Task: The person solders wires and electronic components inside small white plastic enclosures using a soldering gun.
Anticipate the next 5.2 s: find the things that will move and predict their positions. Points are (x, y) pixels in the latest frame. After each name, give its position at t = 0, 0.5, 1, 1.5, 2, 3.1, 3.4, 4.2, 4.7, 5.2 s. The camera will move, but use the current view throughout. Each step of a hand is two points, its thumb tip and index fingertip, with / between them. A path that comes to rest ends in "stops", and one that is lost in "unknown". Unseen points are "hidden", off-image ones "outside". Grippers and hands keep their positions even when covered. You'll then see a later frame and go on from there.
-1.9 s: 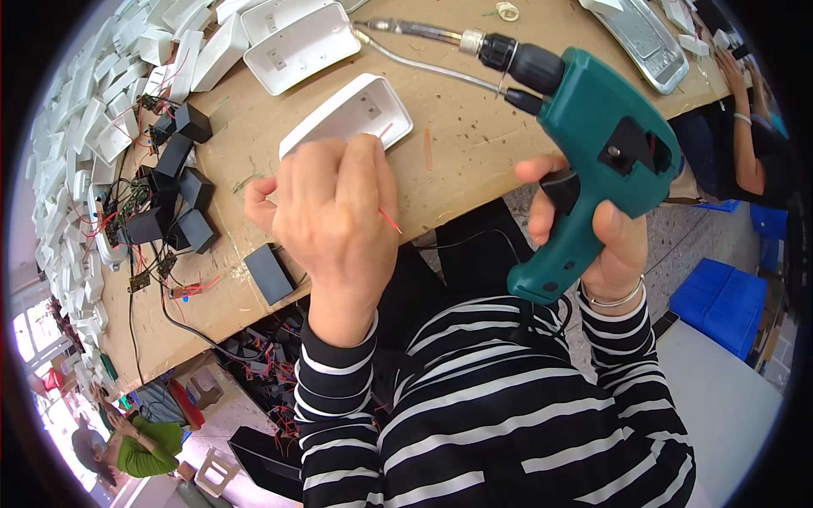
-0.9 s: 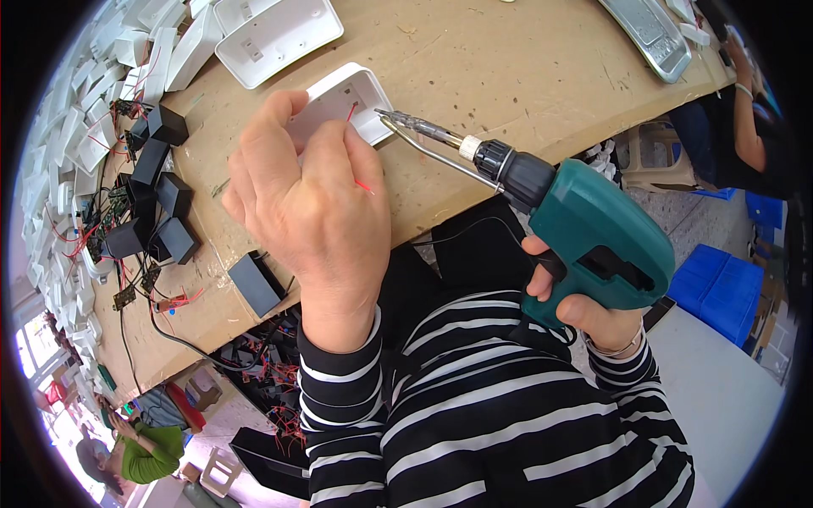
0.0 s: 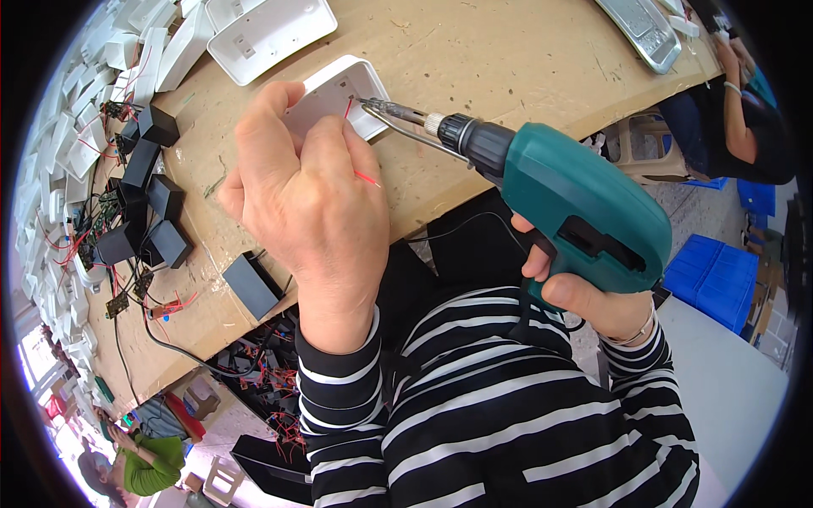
teal soldering gun: (572, 201) (570, 180) (561, 175) (559, 177) (557, 185) (563, 191) (573, 195) (593, 212) (635, 218) (631, 217)
red-wired circuit board with black battery: (362, 175) (364, 174) (363, 174) (363, 173) (364, 171) (363, 169) (365, 169) (357, 166) (353, 181) (358, 155)
left hand: (338, 136)/(337, 135) (334, 135)/(333, 136) (333, 134)/(334, 138) (333, 135)/(334, 137) (335, 135)/(335, 136) (336, 130)/(331, 120) (339, 128)/(331, 120) (335, 135)/(332, 136) (345, 188)/(323, 144) (363, 176)/(359, 157)
right hand: (544, 291)/(545, 185) (544, 265)/(552, 202) (539, 268)/(549, 221) (536, 279)/(541, 194) (525, 286)/(535, 204) (528, 296)/(539, 210) (534, 297)/(546, 212) (551, 315)/(558, 209) (594, 317)/(604, 199) (591, 305)/(592, 198)

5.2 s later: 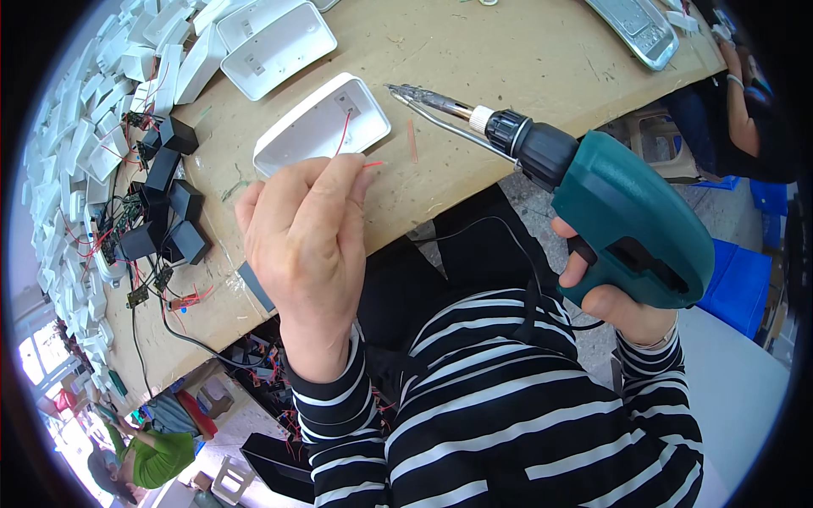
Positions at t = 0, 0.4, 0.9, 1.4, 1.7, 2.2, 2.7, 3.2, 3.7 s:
teal soldering gun: (619, 212) (618, 211) (612, 215) (569, 227) (558, 221) (547, 204) (533, 190) stops
red-wired circuit board with black battery: (356, 163) (348, 134) (345, 125) (350, 127) (351, 124) (351, 122) (352, 122) (352, 121) hidden
left hand: (362, 181)/(356, 164) (344, 155)/(339, 133) (336, 144)/(337, 136) (322, 126)/(323, 133) (329, 119)/(325, 129) (329, 119)/(326, 131) unknown
right hand: (579, 300)/(581, 195) (582, 305)/(584, 194) (568, 326)/(576, 202) (523, 304)/(544, 213) (513, 308)/(533, 210) (504, 288)/(523, 190) (503, 277)/(516, 176) stops

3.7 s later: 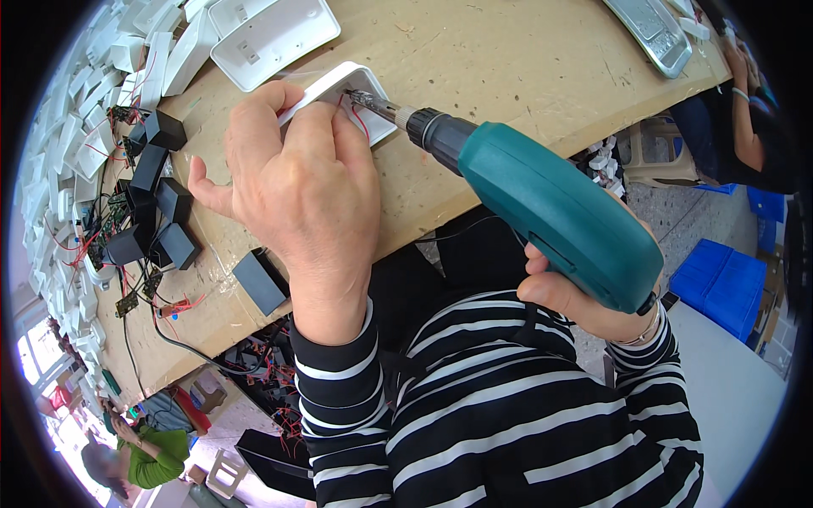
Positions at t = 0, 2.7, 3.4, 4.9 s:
teal soldering gun: (546, 206) (633, 211) (645, 80) (652, 131)
white plastic enclosure: hidden (328, 124) (248, 462) hidden
white plastic enclosure: (276, 42) (276, 42) (276, 42) (308, 49)
right hand: (513, 294)/(532, 184) (592, 308)/(598, 185) (672, 146)/(600, 68) (672, 180)/(609, 113)

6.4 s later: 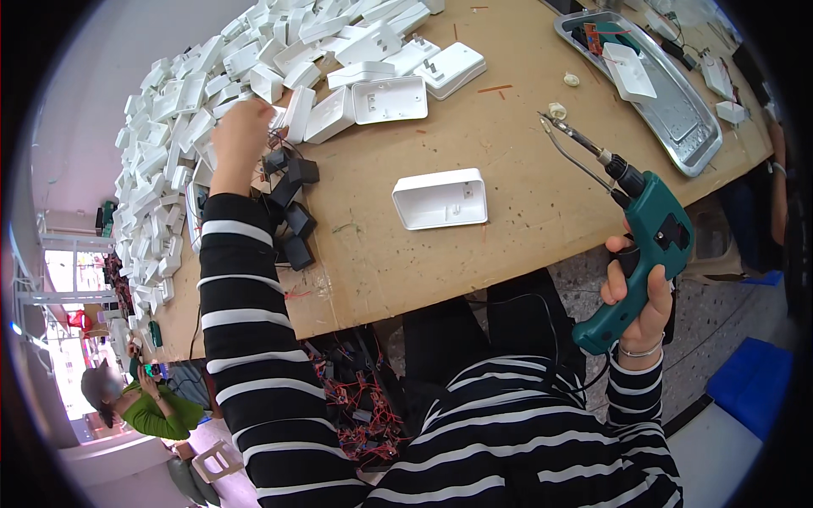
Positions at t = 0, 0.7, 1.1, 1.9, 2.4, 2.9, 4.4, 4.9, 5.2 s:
teal soldering gun: (654, 225) (651, 226) (583, 216) (548, 179) (561, 197) (618, 285) (587, 310) stops
red-wired circuit board with black battery: (274, 132) (247, 202) (454, 252) (442, 250) (442, 258) (441, 254) (450, 207) stops
left hand: (268, 120)/(266, 115) (223, 178)/(229, 163) (446, 248)/(458, 242) (452, 249)/(454, 241) (459, 256)/(459, 250) (454, 251)/(449, 239) (446, 206)/(447, 203) stops
right hand: (660, 266)/(624, 216) (663, 274)/(615, 216) (595, 255)/(544, 205) (558, 193)/(514, 172) (550, 239)/(534, 189) (577, 342)/(590, 256) (540, 357)/(560, 309) (539, 355)/(567, 297) (537, 353)/(565, 294)

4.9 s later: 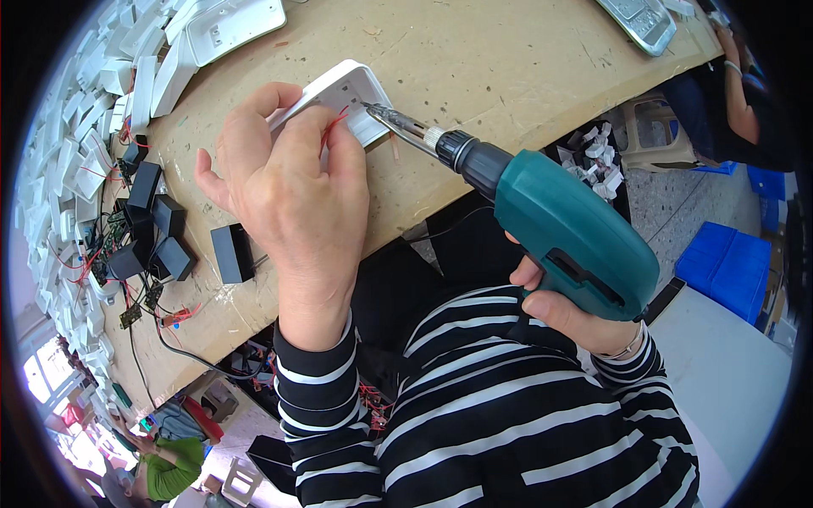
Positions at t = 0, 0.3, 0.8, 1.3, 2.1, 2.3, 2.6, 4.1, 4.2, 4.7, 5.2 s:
teal soldering gun: (565, 229) (559, 225) (546, 230) (535, 236) (531, 231) (533, 228) (534, 229) (539, 233) (542, 233) (533, 230) (540, 229)
right hand: (517, 299)/(535, 212) (513, 297)/(531, 208) (506, 307)/(522, 210) (503, 302)/(527, 200) (496, 311)/(518, 202) (496, 313)/(521, 202) (499, 309)/(523, 203) (501, 315)/(525, 207) (502, 315)/(526, 210) (497, 315)/(519, 203) (502, 313)/(523, 203)

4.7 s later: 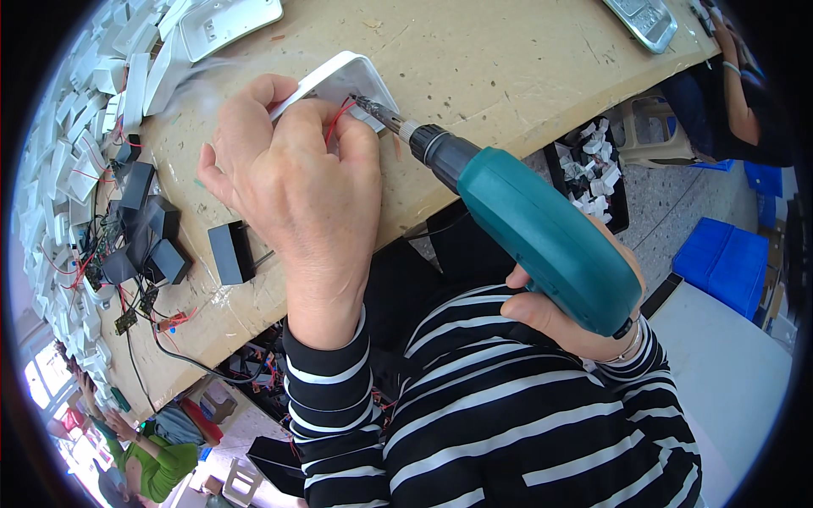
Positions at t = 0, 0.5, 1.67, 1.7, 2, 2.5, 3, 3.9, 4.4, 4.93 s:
teal soldering gun: (539, 229) (545, 228) (609, 248) (609, 248) (611, 240) (634, 229) (591, 261) (557, 266) (613, 277) (437, 56)
white plastic enclosure: (334, 99) (332, 99) (327, 104) (328, 104) (327, 115) (328, 119) (327, 117) (334, 110) (332, 113) (321, 121)
red-wired circuit board with black battery: (334, 123) (333, 124) (326, 127) (327, 126) (331, 126) (339, 123) (341, 115) (348, 103) (337, 139) (339, 149)
left hand: (339, 119)/(328, 114) (337, 119)/(328, 117) (332, 125)/(324, 115) (333, 126)/(325, 115) (333, 128)/(327, 116) (328, 147)/(323, 137) (329, 128)/(327, 119) (343, 112)/(338, 103) (349, 124)/(342, 114) (333, 158)/(337, 150)
right hand: (502, 316)/(525, 201) (507, 313)/(529, 202) (535, 331)/(567, 220) (532, 332)/(566, 223) (542, 318)/(571, 223) (566, 326)/(583, 209) (533, 338)/(547, 253) (504, 328)/(526, 237) (533, 337)/(552, 263) (378, 135)/(367, 65)

